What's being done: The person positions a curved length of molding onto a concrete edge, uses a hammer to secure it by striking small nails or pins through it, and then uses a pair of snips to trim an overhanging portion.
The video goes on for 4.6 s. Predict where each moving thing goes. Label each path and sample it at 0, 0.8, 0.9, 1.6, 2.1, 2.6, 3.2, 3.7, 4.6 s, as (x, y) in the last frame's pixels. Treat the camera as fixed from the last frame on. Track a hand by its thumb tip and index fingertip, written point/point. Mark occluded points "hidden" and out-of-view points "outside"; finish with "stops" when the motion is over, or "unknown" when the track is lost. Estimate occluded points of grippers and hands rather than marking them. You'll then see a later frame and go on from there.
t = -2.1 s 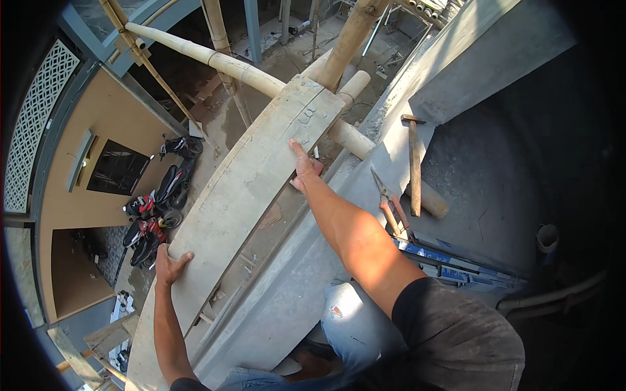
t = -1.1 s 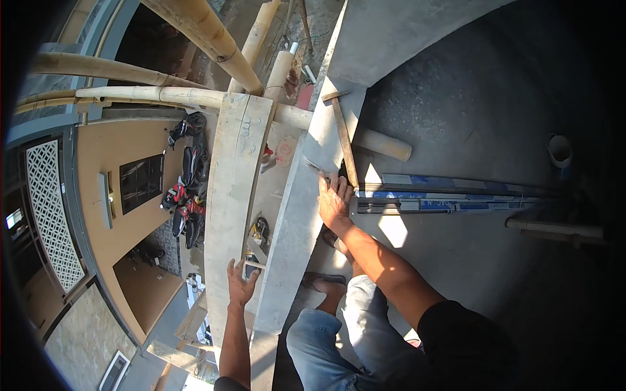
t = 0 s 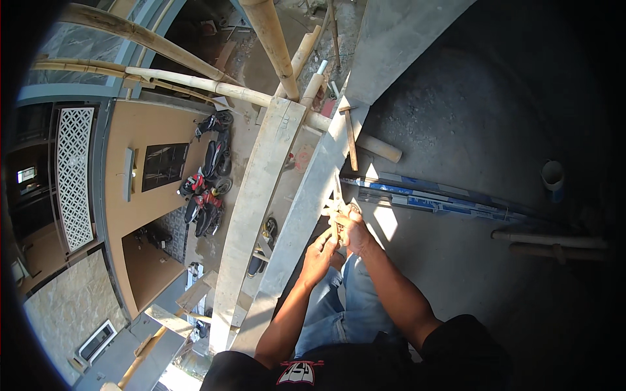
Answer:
metal snips with orange handles: (338, 202) (375, 198) (378, 199) (371, 174) (310, 133) (286, 112) (289, 124) (313, 137) (308, 127)
left hand: (336, 240)/(335, 230) (366, 234)/(361, 230) (368, 237)/(363, 234) (365, 218)/(367, 218) (312, 169)/(313, 168) (294, 145)/(296, 146) (278, 127)/(267, 130) (301, 143)/(312, 152) (311, 176)/(302, 175)
right hand: (335, 218)/(327, 206) (370, 196)/(354, 187) (373, 195)/(355, 190) (369, 170)/(354, 170) (308, 130)/(300, 135) (284, 115)/(284, 118) (293, 133)/(292, 136) (311, 143)/(309, 139) (302, 131)/(302, 138)

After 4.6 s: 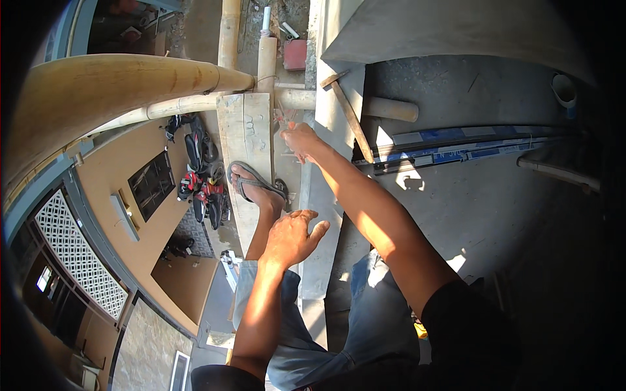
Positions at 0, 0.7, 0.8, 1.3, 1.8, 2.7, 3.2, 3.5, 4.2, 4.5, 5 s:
long wooden plank with bamboo poles: (250, 220) (250, 220) (250, 220) (250, 220) (250, 220) (250, 220) (250, 220) (228, 207) (227, 199) (227, 202) (236, 203)
metal snips with orange handles: (288, 127) (268, 74) (272, 73) (280, 124) (365, 200) (419, 190) (438, 185) (436, 182) (432, 182) (429, 180) (429, 176)
left hand: (326, 225)/(310, 215) (310, 220)/(297, 212) (310, 220)/(299, 211) (321, 223)/(307, 217) (309, 208)/(291, 199) (272, 153)/(274, 138) (265, 158)/(265, 145) (259, 164)/(251, 158) (263, 163)/(254, 159) stops
right hand: (281, 134)/(285, 140) (263, 82)/(268, 82) (272, 81)/(276, 79) (278, 140)/(284, 139) (358, 213)/(358, 217) (411, 203)/(407, 186) (431, 193)/(419, 176) (431, 194)/(420, 177) (425, 195)/(416, 178) (423, 194)/(416, 175) (421, 186)/(411, 172)

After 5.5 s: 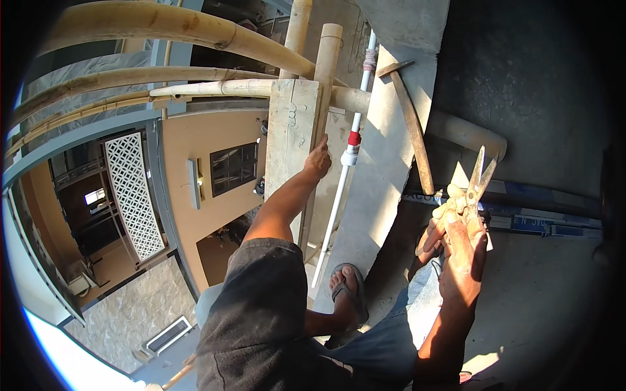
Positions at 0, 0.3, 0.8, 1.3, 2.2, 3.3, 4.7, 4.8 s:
long wooden plank with bamboo poles: (283, 176) (332, 219) (332, 219) (332, 219) (332, 219) (290, 286) (295, 284) (298, 282)
metal snips with orange handles: (472, 198) (464, 188) (450, 186) (418, 87) (281, 237) (265, 241) (281, 252) (283, 251)
left hand: (322, 165)/(317, 162) (332, 163)/(329, 157) (327, 203)/(329, 190) outside outside outside outside outside
right hand: (449, 216)/(446, 192) (440, 204)/(445, 181) (440, 205)/(445, 200) (439, 147)/(424, 102) (313, 268)/(302, 242) (269, 247)/(268, 236) (276, 261)/(288, 240) (278, 258)/(291, 241)

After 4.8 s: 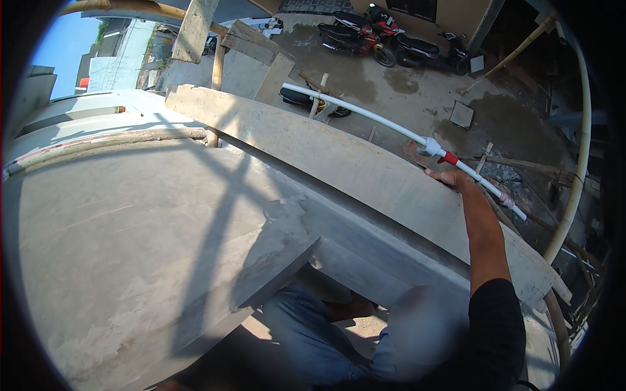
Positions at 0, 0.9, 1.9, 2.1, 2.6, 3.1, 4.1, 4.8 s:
long wooden plank with bamboo poles: (372, 178) (371, 175) (366, 179) (374, 182) (399, 189) (390, 181) (375, 188) (369, 188)
metal snips with orange handles: (426, 171) (437, 179) (434, 186) (435, 185) (427, 175) (431, 174) (393, 156) (374, 152)
left hand: (134, 385)/(119, 389) (141, 390)/outside outside (314, 316)/(279, 289) (352, 190)/(369, 193) (348, 181)/(369, 175) unknown
right hand: (425, 172)/(434, 180) (427, 190)/(445, 181) (428, 201)/(445, 183) (427, 208)/(444, 184) (423, 201)/(438, 184) (422, 194)/(436, 179) (393, 171)/(405, 165) (379, 163)/(391, 158)

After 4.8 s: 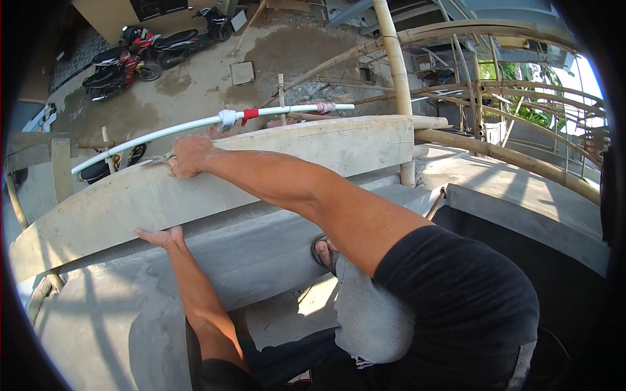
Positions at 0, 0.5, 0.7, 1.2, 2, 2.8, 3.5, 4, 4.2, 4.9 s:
long wooden plank with bamboo poles: (196, 195) (175, 181) (178, 181) (157, 186) (217, 200) (256, 217) (278, 271) (326, 375) outside (456, 303)
metal snips with orange handles: (164, 158) (260, 122) (293, 128) (250, 133) (145, 143) (148, 202) (63, 307) hidden hidden hidden
right hand: (176, 166)/(185, 151) (262, 136)/(271, 116) (291, 140)/(302, 123) (252, 151)/(267, 128) (174, 167)/(181, 140) (111, 235)/(106, 203) (127, 317)/(113, 282) unknown

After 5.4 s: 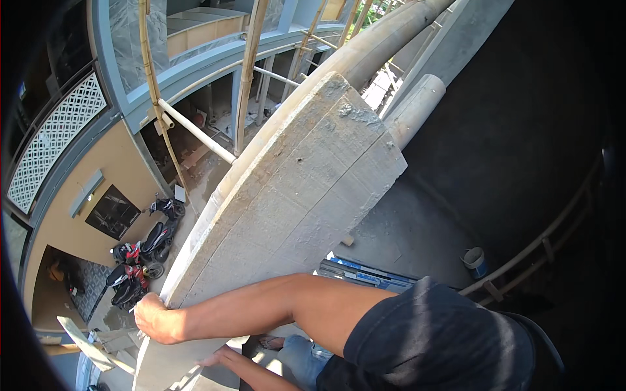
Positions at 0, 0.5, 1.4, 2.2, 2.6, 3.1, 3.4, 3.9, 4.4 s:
long wooden plank with bamboo poles: (249, 249) (225, 276) (280, 247) (281, 220) (261, 355) (271, 334) (360, 285) (464, 134) (479, 225)
metal snips with orange handles: (150, 314) (135, 305) (174, 367) outside hidden (410, 121) (554, 47) (563, 177) (556, 215)
left hand: (194, 361)/(192, 342) (192, 356)/(180, 326) (195, 370)/(179, 335) (187, 378)/(167, 333) (195, 389)/(168, 340) (227, 362)/(206, 301) (259, 359)/(229, 288) (326, 313)/(297, 245) (401, 280)/(376, 224)
right hand: (159, 325)/(153, 321) (161, 305)/(154, 283) (209, 354)/(183, 331) outside/(138, 341) unknown

